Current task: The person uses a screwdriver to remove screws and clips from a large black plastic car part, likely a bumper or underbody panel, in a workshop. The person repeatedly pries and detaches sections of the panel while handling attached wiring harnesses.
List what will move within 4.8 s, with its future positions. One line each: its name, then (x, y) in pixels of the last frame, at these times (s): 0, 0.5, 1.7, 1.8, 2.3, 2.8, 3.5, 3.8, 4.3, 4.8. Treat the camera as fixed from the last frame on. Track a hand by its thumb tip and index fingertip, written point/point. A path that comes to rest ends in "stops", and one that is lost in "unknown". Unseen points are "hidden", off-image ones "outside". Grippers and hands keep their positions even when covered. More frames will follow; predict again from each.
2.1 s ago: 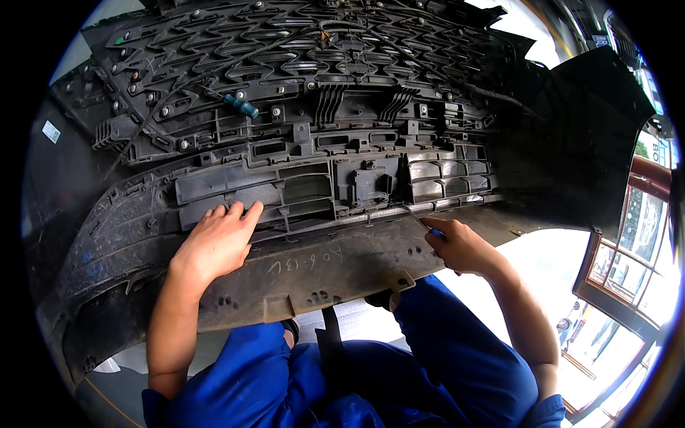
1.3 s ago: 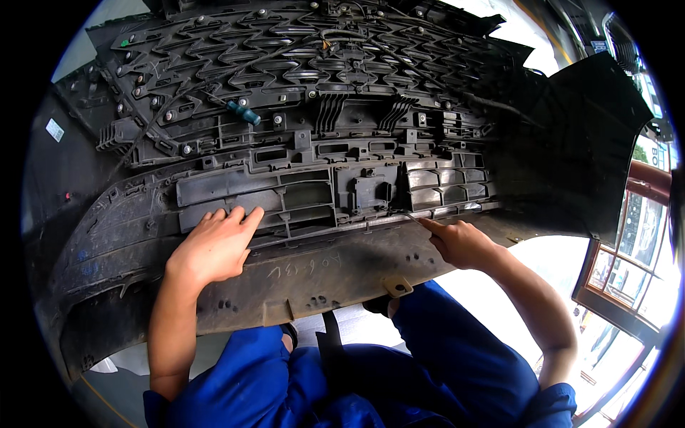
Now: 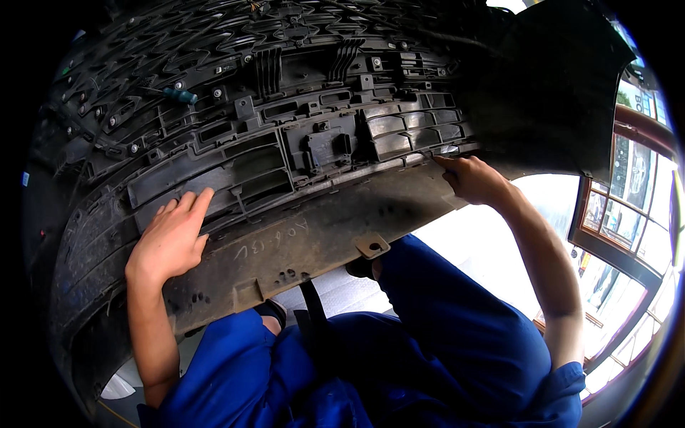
blue-handled pry tool: (439, 162) (455, 157) (417, 125) (395, 107) (368, 130) (365, 132) (467, 115) (461, 113) (469, 106) (467, 108)
black plastic lower grille insert: (321, 150) (315, 149) (319, 150) (321, 147) (322, 154) (311, 156) (341, 134) (320, 146) (305, 154) (304, 155)
left hand: (200, 239)/(205, 189) (197, 245)/(201, 195) (232, 240)/(206, 207) (231, 240)/(205, 206) (229, 246)/(202, 205) (222, 243)/(202, 198) (330, 221)/(339, 183) (411, 157)/(406, 120) (398, 166)/(398, 129) (397, 166)/(397, 131)
right hand: (444, 173)/(433, 155) (453, 165)/(440, 152) (410, 137)/(421, 140) (396, 133)/(401, 124) (381, 149)/(377, 133) (389, 147)/(382, 133) (469, 118)/(461, 109) (468, 118)/(457, 107) (481, 114)/(470, 108) (467, 110)/(459, 108)

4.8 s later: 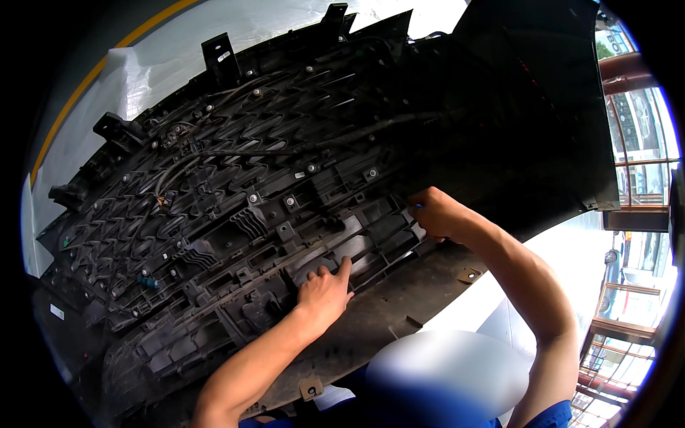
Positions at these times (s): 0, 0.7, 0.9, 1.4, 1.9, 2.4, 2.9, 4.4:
blue-handled pry tool: (415, 207) (447, 255) (447, 280) (461, 238) (464, 240) (454, 228) (446, 192) (476, 187)
right hand: (413, 212)/(407, 208) (464, 267)/(454, 254) (467, 288)/(459, 277) (472, 260)/(468, 254) (461, 241)/(449, 231) (478, 244)/(450, 226) (447, 203)/(439, 188) (472, 196)/(467, 186)

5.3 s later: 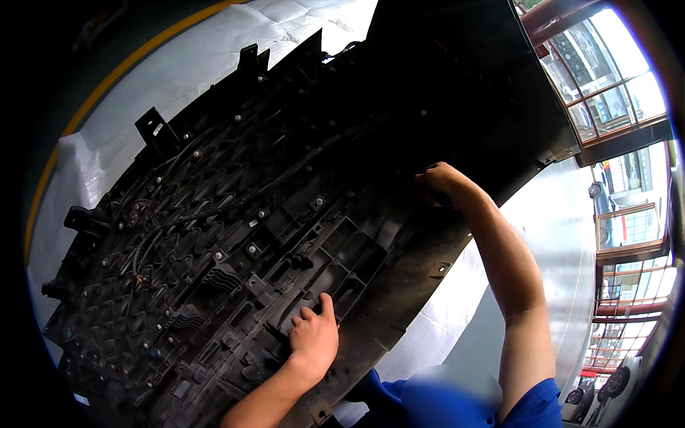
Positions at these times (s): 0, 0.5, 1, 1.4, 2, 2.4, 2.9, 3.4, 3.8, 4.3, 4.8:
blue-handled pry tool: (428, 187) (433, 185) (466, 183) (453, 194) (460, 203) (454, 198) (457, 209) (475, 187) (478, 177) (478, 173) (472, 186)
black plastic lower grille insert: (260, 358) (259, 355) (241, 353) (244, 353) (244, 347) (240, 348) (236, 351) (236, 350) (238, 349) (236, 352) (237, 346)
left hand: (337, 329)/(319, 297) (334, 333)/(316, 299) (327, 332)/(308, 293) (325, 330)/(309, 292) (328, 331)/(312, 292) (326, 332)/(311, 292) (324, 334)/(307, 292) stops
right hand: (416, 179)/(418, 188) (428, 196)/(434, 192) (448, 176)/(451, 184) (446, 200)/(452, 196) (460, 214)/(456, 213) (462, 206)/(449, 201) (467, 223)/(454, 212) (486, 205)/(478, 192) (489, 193)/(484, 189) (487, 182)/(486, 181) (479, 198)/(478, 196)

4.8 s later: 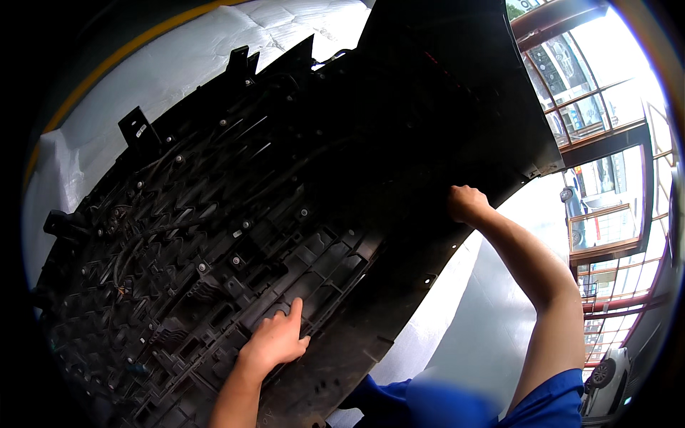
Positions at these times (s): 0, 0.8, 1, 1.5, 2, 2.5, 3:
blue-handled pry tool: (449, 193) (457, 180) (454, 183) (454, 190) (455, 182) (450, 179) (456, 187)
black plastic lower grille insert: (225, 358) (225, 362) (225, 361) (224, 365) (232, 364) (231, 366) (243, 370)
right hand: (456, 204)/(455, 202) (467, 189)/(461, 185) (465, 191)/(455, 182) (468, 210)/(464, 208) (452, 193)/(451, 192) (450, 192)/(448, 188) (441, 189)/(449, 193)

